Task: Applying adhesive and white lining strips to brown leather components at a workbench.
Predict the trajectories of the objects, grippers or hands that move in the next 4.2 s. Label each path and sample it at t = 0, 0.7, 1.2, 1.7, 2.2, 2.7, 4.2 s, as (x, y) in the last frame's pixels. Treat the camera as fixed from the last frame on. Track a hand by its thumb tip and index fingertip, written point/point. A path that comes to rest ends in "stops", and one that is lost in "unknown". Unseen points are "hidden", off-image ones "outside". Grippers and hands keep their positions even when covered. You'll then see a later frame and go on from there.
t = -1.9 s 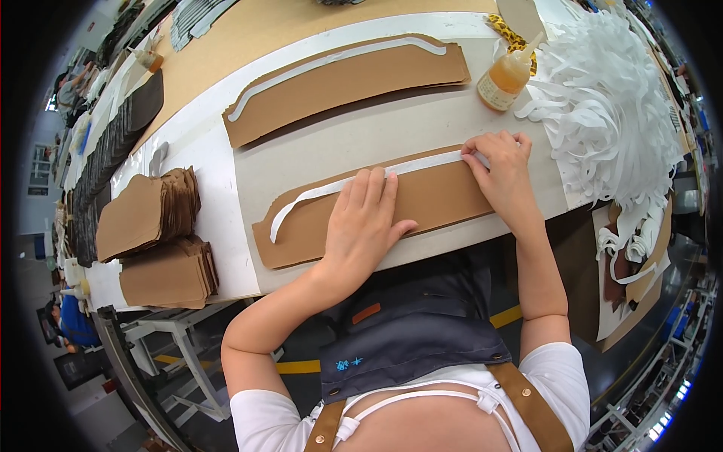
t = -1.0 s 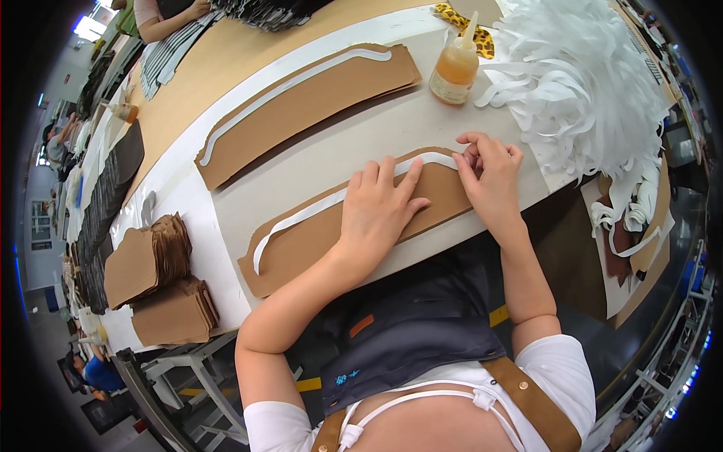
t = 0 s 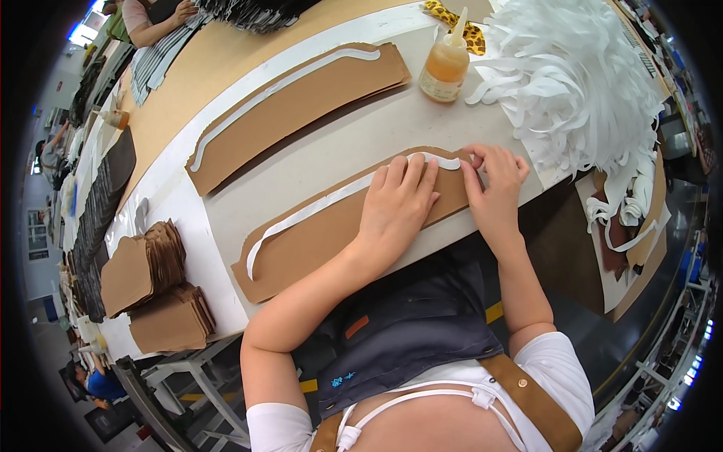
white lining strip: (348, 190) (346, 191) (345, 191) (340, 193) (339, 195) (334, 196) (322, 204)
left hand: (432, 195)/(433, 162) (439, 202)/(436, 164) (445, 204)/(439, 162) (454, 213)/(441, 160) (455, 219)/(431, 161) (457, 215)/(430, 157) (268, 243)/(252, 234)
right hand: (466, 165)/(466, 151) (462, 180)/(457, 167) (463, 179)/(459, 165) (465, 178)/(460, 161) (467, 183)/(455, 161) (465, 180)/(455, 162) (322, 239)/(306, 223)

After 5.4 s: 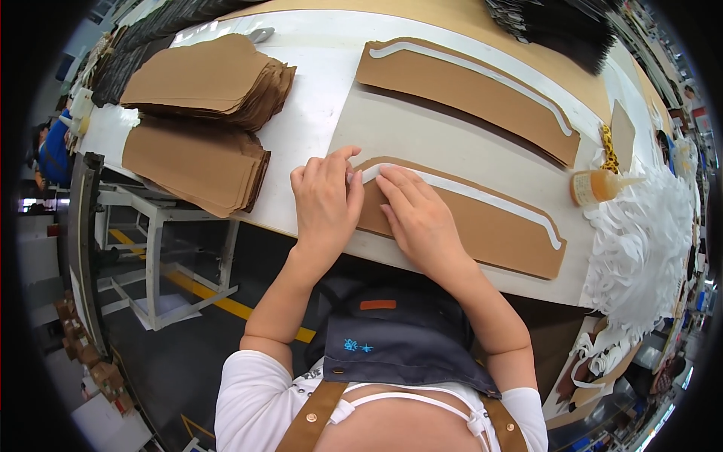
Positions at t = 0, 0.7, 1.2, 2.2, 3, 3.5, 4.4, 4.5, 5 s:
left hand: (357, 176)/(358, 151) (339, 198)/(346, 177) (344, 204)/(352, 180) (345, 205)/(349, 184) (351, 205)/(358, 178) (382, 203)/(392, 170) (393, 208)/(388, 165) (390, 211)/(386, 168) (369, 219)/(364, 177)
right hand: (388, 208)/(384, 180) (374, 215)/(374, 182) (370, 213)/(370, 179) (369, 217)/(366, 187) (395, 216)/(382, 182) (387, 217)/(389, 180) (493, 237)/(517, 214) (508, 243)/(530, 222) (541, 261)/(549, 247)

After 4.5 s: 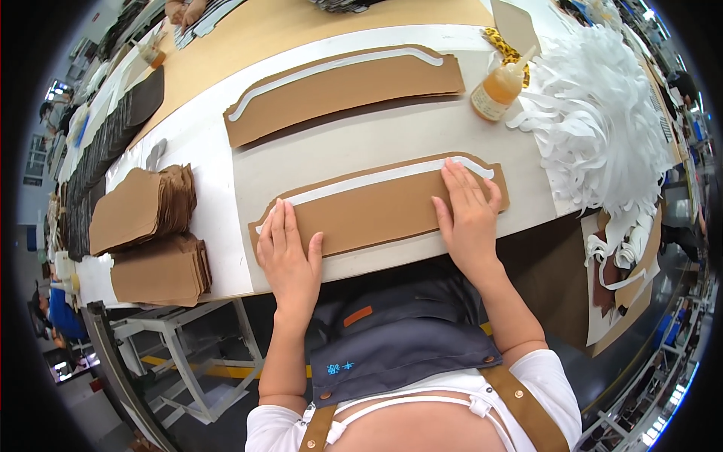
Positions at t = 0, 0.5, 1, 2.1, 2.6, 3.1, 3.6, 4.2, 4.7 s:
brown leather panel: (377, 208) (377, 208) (376, 208) (388, 200) (335, 100) (339, 85) stops
white lining strip: (373, 179) (373, 179) (370, 178) (379, 171) (330, 69) (330, 62) stops
amber glue squeeze bottle: (498, 90) (498, 90) (498, 90) (498, 90) (498, 90) (498, 90) (503, 85) (558, 140) (557, 214)
left hand: (314, 235)/(288, 203) (300, 251)/(275, 221) (279, 252)/(256, 228) (285, 215)/(273, 202) (213, 117)/(214, 120) (236, 121)/(222, 104) (232, 141)/(223, 127) (222, 146)/(224, 130) (220, 149)/(219, 131)
right hand: (438, 201)/(446, 169) (484, 198)/(483, 181) (500, 172)/(498, 161) (532, 178)/(538, 176) (462, 76)/(464, 72) (454, 90)/(454, 72) (507, 89)/(474, 80) (575, 154)/(578, 135) (566, 225)/(590, 215)

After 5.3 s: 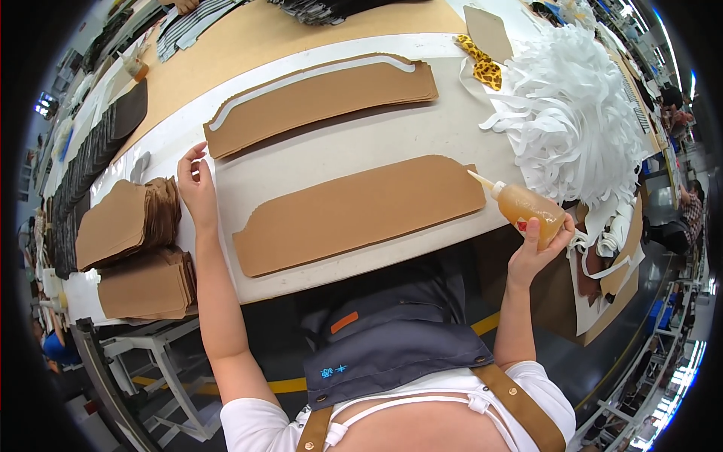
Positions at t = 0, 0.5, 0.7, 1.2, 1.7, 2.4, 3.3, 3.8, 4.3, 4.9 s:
amber glue squeeze bottle: (526, 209) (526, 210) (525, 211) (523, 214) (509, 208) (483, 200) (397, 213) (348, 222) (306, 231) (279, 236)
right hand: (534, 217)/(560, 210) (532, 219)/(560, 211) (529, 220)/(561, 212) (523, 223)/(560, 214) (511, 221)/(545, 207) (487, 214)/(526, 195) (398, 236)/(453, 193) (359, 245)/(407, 196) (323, 252)/(364, 196) (306, 253)/(336, 191)

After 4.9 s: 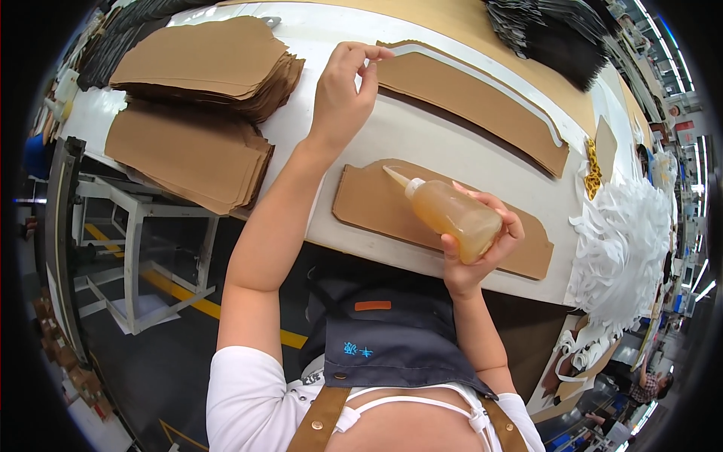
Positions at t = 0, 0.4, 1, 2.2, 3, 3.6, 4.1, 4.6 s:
amber glue squeeze bottle: (452, 215) (442, 223) (525, 178) (578, 209) stops
white lining strip: hidden hidden hidden hidden (626, 321) (510, 254) (466, 216) (465, 200)
left hand: (372, 68)/(389, 57) (372, 69)/(390, 57) (362, 58)/(378, 46) (340, 62)/(354, 48) (491, 220)/(494, 215) (495, 229)/(506, 224) (427, 194)/(414, 192) (428, 186)/(413, 177)
right hand: (435, 238)/(500, 207) (419, 248)/(491, 213) (555, 194)/(535, 174) (622, 288)/(623, 288) (631, 334)/(631, 307) (543, 297)/(539, 297) (523, 244)/(521, 254) (521, 224)/(528, 233)

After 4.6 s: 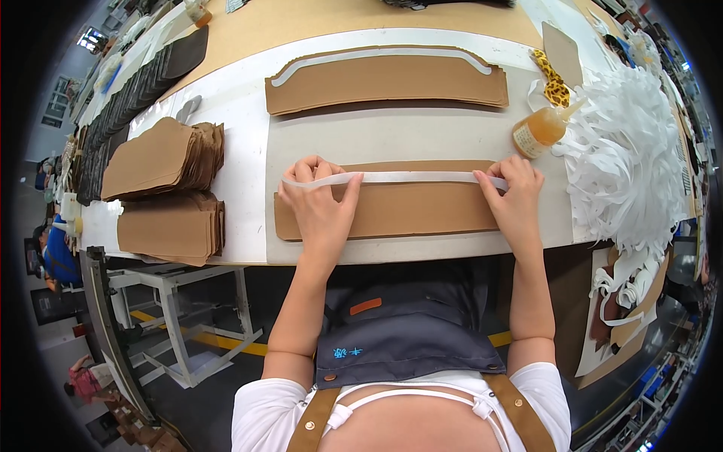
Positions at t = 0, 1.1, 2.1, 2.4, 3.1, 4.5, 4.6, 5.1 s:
white lining strip: (401, 176) (401, 173) (415, 172) stops
left hand: (358, 179)/(341, 178) (356, 176)/(342, 176) (356, 175)/(398, 152) (362, 181)/(410, 171) (357, 184)/(408, 172) (486, 219)/(491, 176) (486, 218)/(491, 175) (489, 213)/(501, 180)

